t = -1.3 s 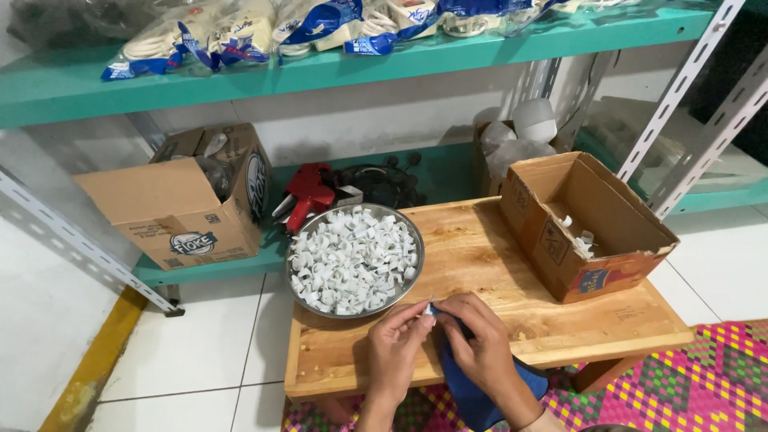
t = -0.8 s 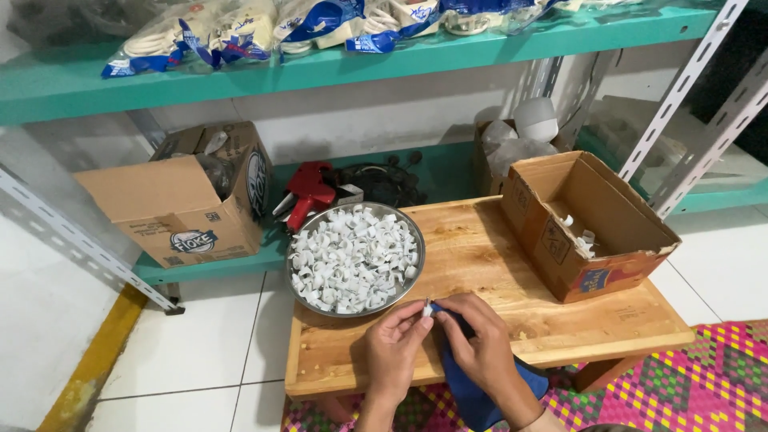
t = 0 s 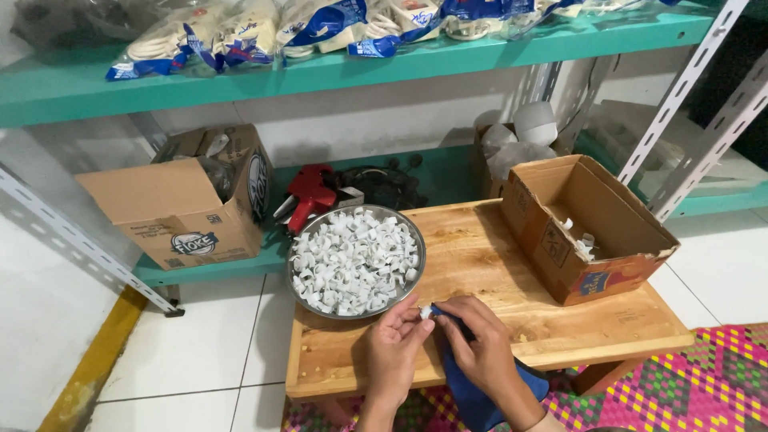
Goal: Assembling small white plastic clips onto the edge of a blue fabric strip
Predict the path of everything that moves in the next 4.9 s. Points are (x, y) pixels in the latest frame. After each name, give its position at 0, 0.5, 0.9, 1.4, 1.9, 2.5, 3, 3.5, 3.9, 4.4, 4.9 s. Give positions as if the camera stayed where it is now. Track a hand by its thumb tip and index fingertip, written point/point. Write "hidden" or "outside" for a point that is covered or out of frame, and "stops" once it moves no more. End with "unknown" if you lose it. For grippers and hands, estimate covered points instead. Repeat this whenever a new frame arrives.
left hand: (431, 322)/(416, 295) (424, 318)/(420, 305) (419, 316)/(417, 302) (428, 319)/(428, 300) (424, 317)/(430, 303) (427, 317)/(432, 300) (431, 318)/(432, 298) (433, 320)/(436, 303) (430, 317)/(434, 300) (419, 315)/(433, 300) (427, 317)/(435, 317)

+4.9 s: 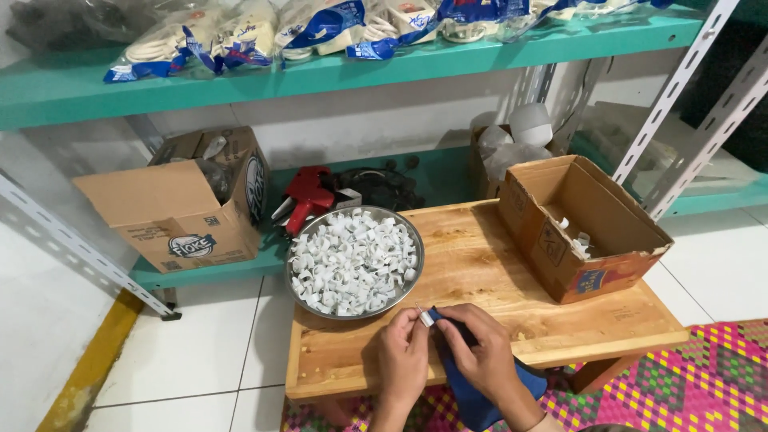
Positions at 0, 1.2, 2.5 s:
left hand: (425, 317)/(433, 317) (426, 320)/(437, 321) (429, 312)/(426, 298)
right hand: (442, 321)/(437, 314) (442, 320)/(432, 313) (453, 310)/(446, 303)

